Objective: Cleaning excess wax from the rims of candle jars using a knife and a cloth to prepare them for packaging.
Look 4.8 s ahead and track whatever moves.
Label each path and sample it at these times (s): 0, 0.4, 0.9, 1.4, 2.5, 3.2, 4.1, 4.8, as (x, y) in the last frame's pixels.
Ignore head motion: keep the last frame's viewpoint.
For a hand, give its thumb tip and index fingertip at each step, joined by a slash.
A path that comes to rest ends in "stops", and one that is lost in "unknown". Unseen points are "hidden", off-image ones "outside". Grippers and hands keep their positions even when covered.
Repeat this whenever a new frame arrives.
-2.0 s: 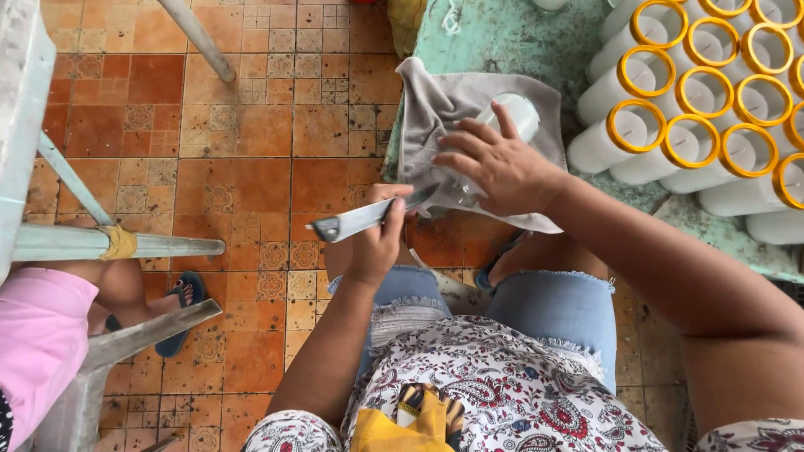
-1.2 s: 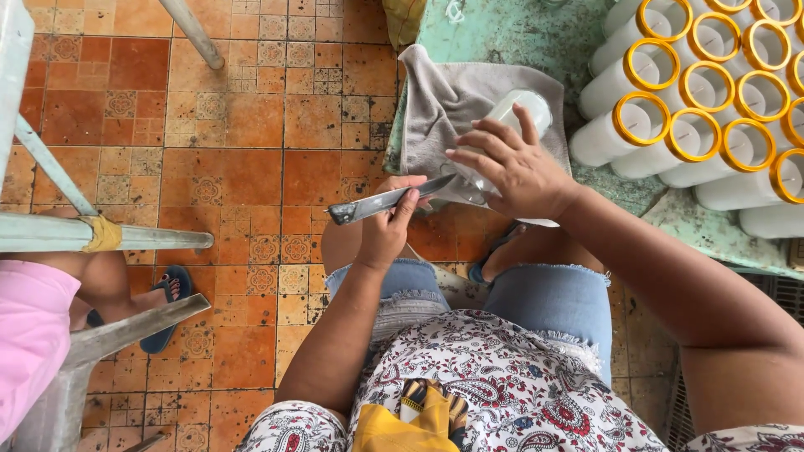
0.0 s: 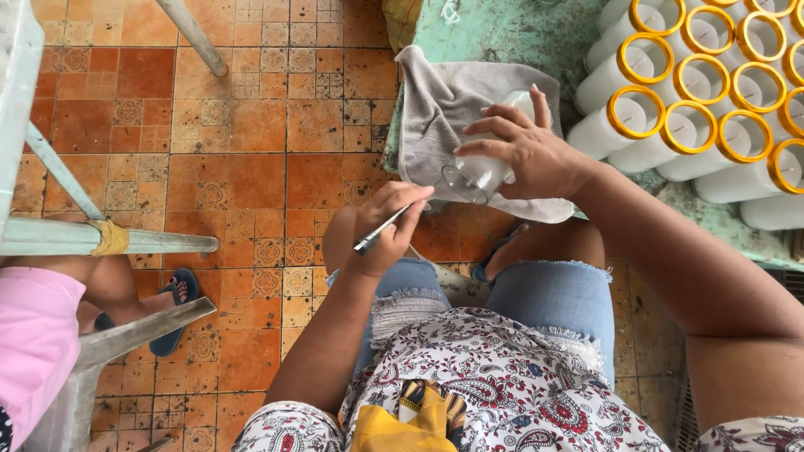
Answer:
black-handled knife: (392, 221) (394, 200) (400, 192) (347, 226) (408, 196) (358, 227) (413, 195) (405, 195)
left hand: (422, 200)/(430, 191) (419, 191)/(427, 182) (422, 194)/(432, 189) (372, 203)/(381, 196) (429, 188)/(436, 183) (388, 202)/(393, 193) (436, 186)/(443, 180) (426, 187)/(434, 184)
right hand: (502, 190)/(457, 152) (497, 190)/(460, 154) (502, 189)/(463, 154) (502, 187)/(463, 154) (497, 191)/(467, 155) (493, 198)/(477, 152) stops

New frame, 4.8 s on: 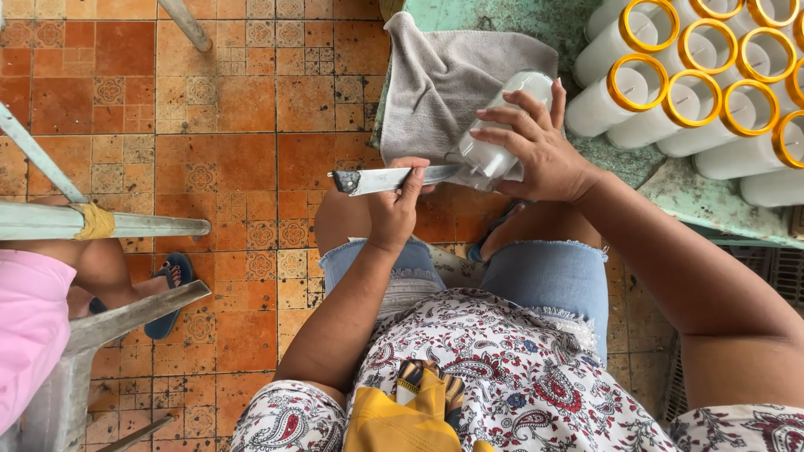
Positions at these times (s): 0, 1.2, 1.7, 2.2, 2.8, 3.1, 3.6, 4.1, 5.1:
black-handled knife: (397, 178) (402, 189) (409, 188) (409, 186) (408, 179) (395, 179) (398, 194) (411, 189) (371, 220)
left hand: (419, 170)/(428, 167) (430, 184)/(437, 178) (434, 181)/(441, 175) (433, 179)/(441, 174) (428, 174)/(434, 172) (407, 176)/(413, 171) (423, 184)/(428, 178) (428, 179)/(435, 176) (411, 199)/(419, 193)

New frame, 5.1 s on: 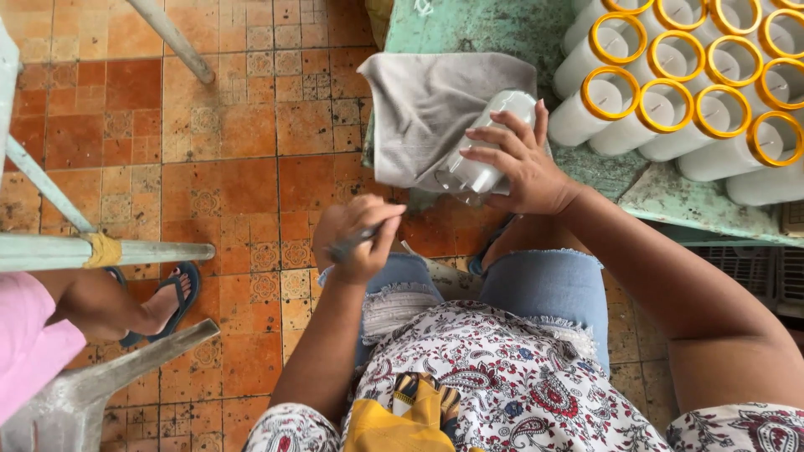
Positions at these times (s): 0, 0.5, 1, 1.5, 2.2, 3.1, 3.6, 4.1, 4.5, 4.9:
black-handled knife: (362, 235) (398, 204) (395, 200) (350, 196) (316, 168) (567, 38) outside (461, 198) (477, 50) (529, 52)
glass jar with white candle: (490, 147) (494, 144) (496, 142) (492, 144) (502, 114) (512, 112) (509, 111) (528, 107) stops
left hand: (400, 213)/(407, 207) (422, 194)/(428, 192) (412, 192)/(419, 188) (370, 183)/(373, 177) (339, 145)/(339, 130) (550, 66)/(531, 59) (488, 36)/(481, 58) (508, 212)/(507, 215) (544, 63)/(541, 54) (570, 61)/(565, 60)
right hand: (474, 198)/(463, 152) (473, 199)/(463, 153) (472, 199)/(464, 151) (488, 195)/(452, 144) (459, 138)/(522, 73) (462, 144)/(524, 73) (467, 148)/(531, 72) (475, 224)/(482, 216) (476, 228)/(477, 224) (503, 187)/(544, 141)

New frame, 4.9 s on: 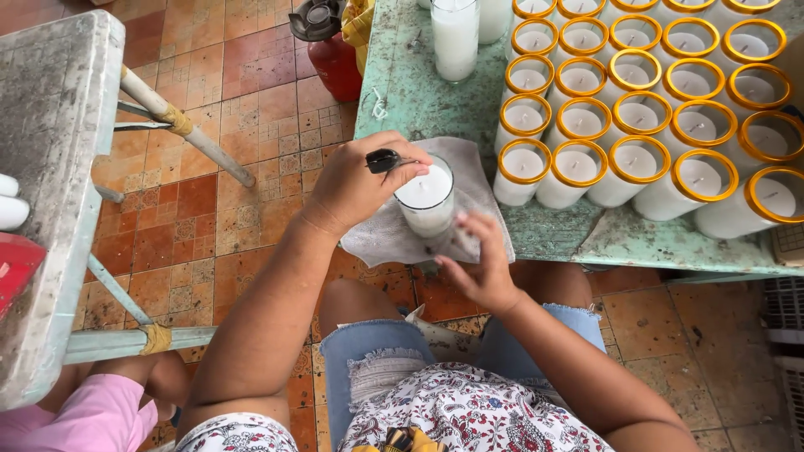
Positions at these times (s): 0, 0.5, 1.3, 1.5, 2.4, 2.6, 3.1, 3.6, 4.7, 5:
black-handled knife: (396, 162) (416, 183) (403, 172) (401, 150) (371, 168) (365, 173) (328, 177) (352, 155) (399, 152) (418, 157)
left hand: (428, 163)/(428, 161) (433, 173)/(428, 179) (428, 179)/(417, 175) (426, 166)/(418, 164) (414, 166)/(415, 163) (411, 166)/(414, 164) (377, 185)/(386, 185) (406, 163)/(408, 156) (437, 168)/(436, 166) (442, 169)/(433, 168)
right hand: (437, 257)/(457, 216) (413, 235)/(461, 156) (412, 235)/(456, 155) (417, 236)/(453, 159) (423, 236)/(452, 159) (422, 235)/(450, 159) (448, 231)/(477, 182) (443, 251)/(445, 253) (415, 234)/(463, 154) (414, 233)/(459, 155)

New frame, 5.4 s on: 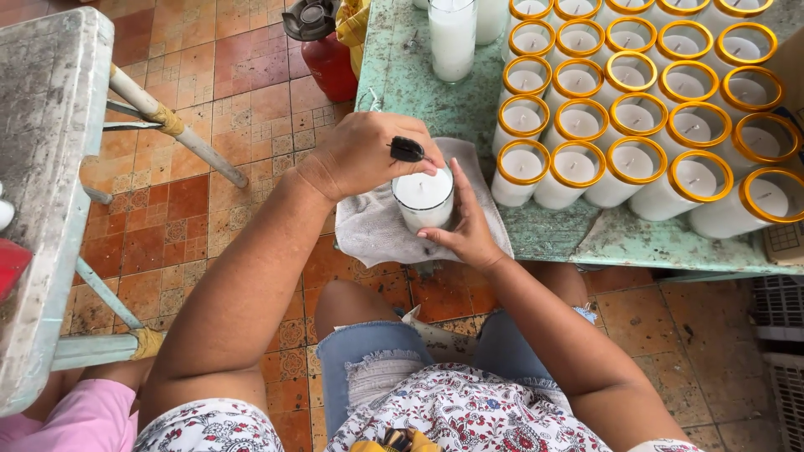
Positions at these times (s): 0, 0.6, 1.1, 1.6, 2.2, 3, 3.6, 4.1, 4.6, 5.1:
black-handled knife: (411, 152) (335, 107) (402, 153) (440, 157) (450, 142) (391, 121) (368, 186) (371, 192) (372, 194) (331, 169)
left hand: (440, 168)/(431, 165) (375, 117)/(382, 121) (423, 162)/(408, 149) (443, 171)/(430, 158) (438, 167)/(423, 159) (417, 149)/(411, 146) (403, 174)/(402, 168) (403, 178)/(403, 173) (403, 181)/(407, 176) (338, 160)/(352, 160)
right hand: (413, 237)/(455, 158) (421, 231)/(452, 137) (400, 224)/(428, 149) (397, 220)/(434, 151) (407, 222)/(441, 153) (401, 225)/(458, 143) (393, 217)/(444, 153) (394, 219)/(443, 155) (394, 226)/(437, 154) (415, 233)/(461, 149)

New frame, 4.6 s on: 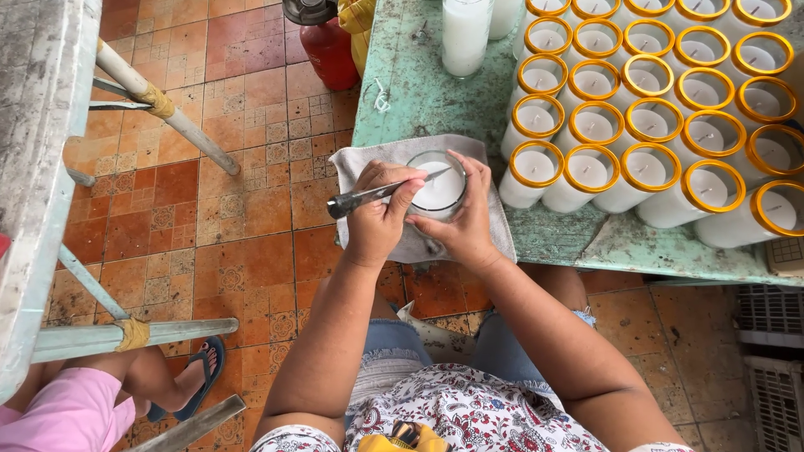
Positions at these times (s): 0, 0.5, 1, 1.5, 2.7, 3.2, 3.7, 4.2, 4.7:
black-handled knife: (387, 191) (343, 162) (342, 244) (269, 250) (320, 221) (274, 228) (355, 187) (410, 168) (416, 162)
left hand: (421, 179)/(424, 174) (350, 154)/(365, 154) (378, 243)/(392, 239) (288, 238)/(303, 236) (359, 198)/(362, 188) (309, 202)/(317, 193) (404, 183)/(404, 177) (442, 170)/(435, 168) (451, 170)/(442, 167)
right hand: (404, 223)/(452, 151) (429, 232)/(479, 147) (445, 258)/(444, 255) (430, 283)/(428, 281) (423, 228)/(442, 174) (460, 247)/(462, 234) (445, 233)/(491, 179) (416, 240)/(466, 157) (418, 241)/(467, 157)

